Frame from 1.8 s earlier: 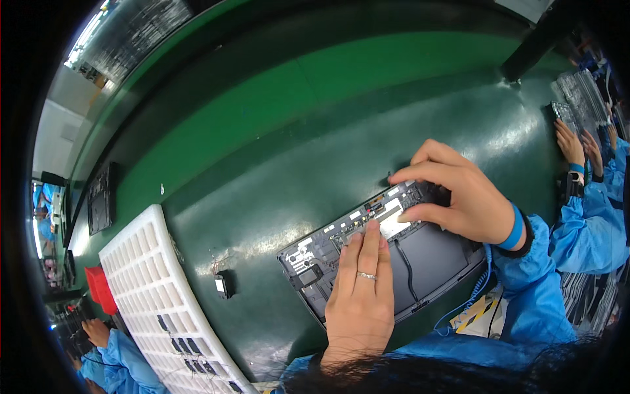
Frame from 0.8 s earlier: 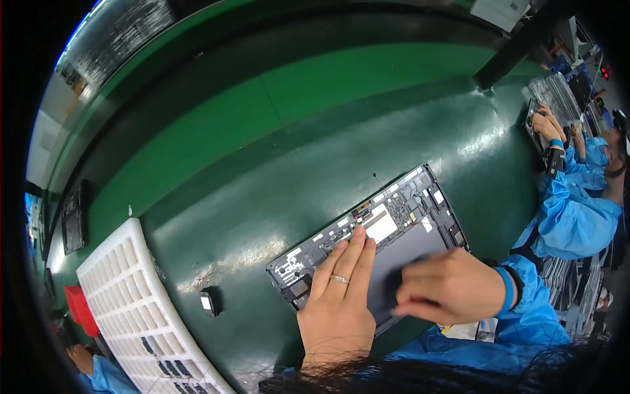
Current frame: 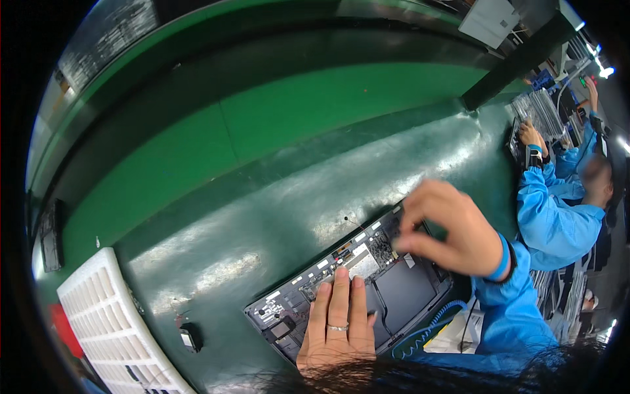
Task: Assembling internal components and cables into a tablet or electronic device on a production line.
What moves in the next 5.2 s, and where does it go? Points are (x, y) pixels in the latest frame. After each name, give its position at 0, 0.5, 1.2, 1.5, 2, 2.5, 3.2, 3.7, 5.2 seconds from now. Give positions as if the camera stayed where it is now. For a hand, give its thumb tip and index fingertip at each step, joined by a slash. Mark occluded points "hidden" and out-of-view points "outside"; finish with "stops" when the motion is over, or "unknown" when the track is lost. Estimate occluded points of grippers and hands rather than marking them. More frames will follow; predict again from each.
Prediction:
open black tablet chassis: (354, 294) (352, 296) (350, 298) (359, 284) (356, 281) (280, 131) (202, 99) stops
left hand: (373, 322)/(357, 283) (376, 321)/(355, 290) (388, 320)/(357, 295) (390, 306)/(366, 274) outside (222, 352)/(190, 333) (180, 323)/(171, 315) (279, 303)/(276, 295) (390, 337)/(364, 319)
right hand: (403, 245)/(410, 229) (403, 258)/(405, 246) (373, 245)/(367, 219) (373, 234)/(373, 213) (409, 338)/(391, 316) (324, 174)/(296, 149) (311, 232)/(297, 206) (295, 238)/(282, 211) (273, 236)/(264, 225)

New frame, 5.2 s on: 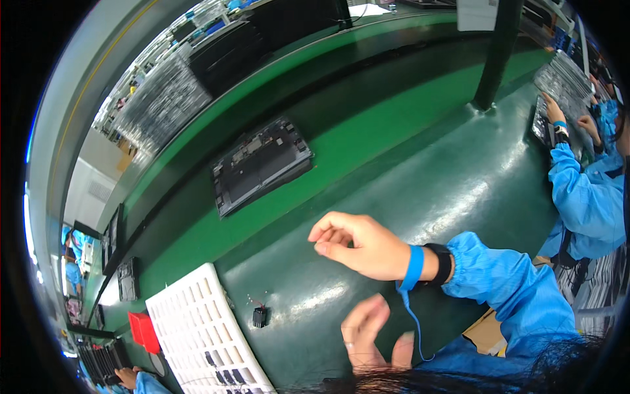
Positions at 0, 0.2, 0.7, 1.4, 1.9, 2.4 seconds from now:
left hand: (414, 327)/(386, 306) outside/(366, 372) outside (282, 309)/(250, 302) (312, 244)/(314, 228) (357, 244)/(351, 229)
right hand: (320, 247)/(316, 242) (348, 242)/(341, 232) (356, 252)/(342, 235) (560, 178)/(445, 235) (350, 266)/(348, 260) (365, 251)/(368, 246)

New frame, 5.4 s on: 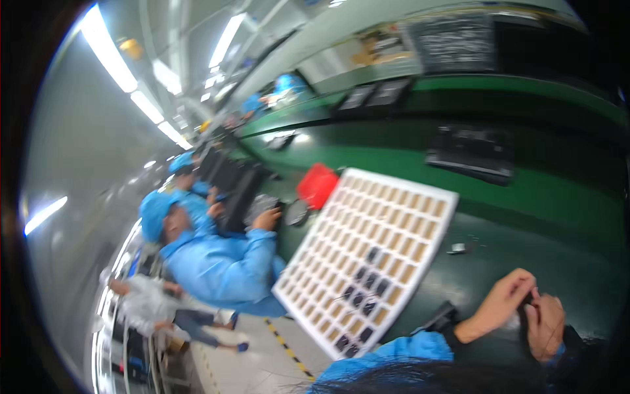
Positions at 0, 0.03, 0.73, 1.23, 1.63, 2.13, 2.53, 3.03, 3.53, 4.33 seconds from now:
left hand: (528, 284)/(530, 286) (529, 280)/(531, 283) (481, 218)/(484, 215) (361, 232)/(371, 222) (472, 363)/(472, 354) outside outside (426, 244)/(427, 244) (319, 388)/outside (542, 285)/(541, 282)
right hand: (528, 308)/(532, 304) (531, 308)/(534, 304) (473, 235)/(476, 226) (426, 262)/(429, 251) (503, 336)/(506, 330) (500, 337)/(501, 332) (498, 338)/(499, 333) (496, 339)/(499, 334) (498, 336)/(501, 331) (549, 293)/(550, 283)

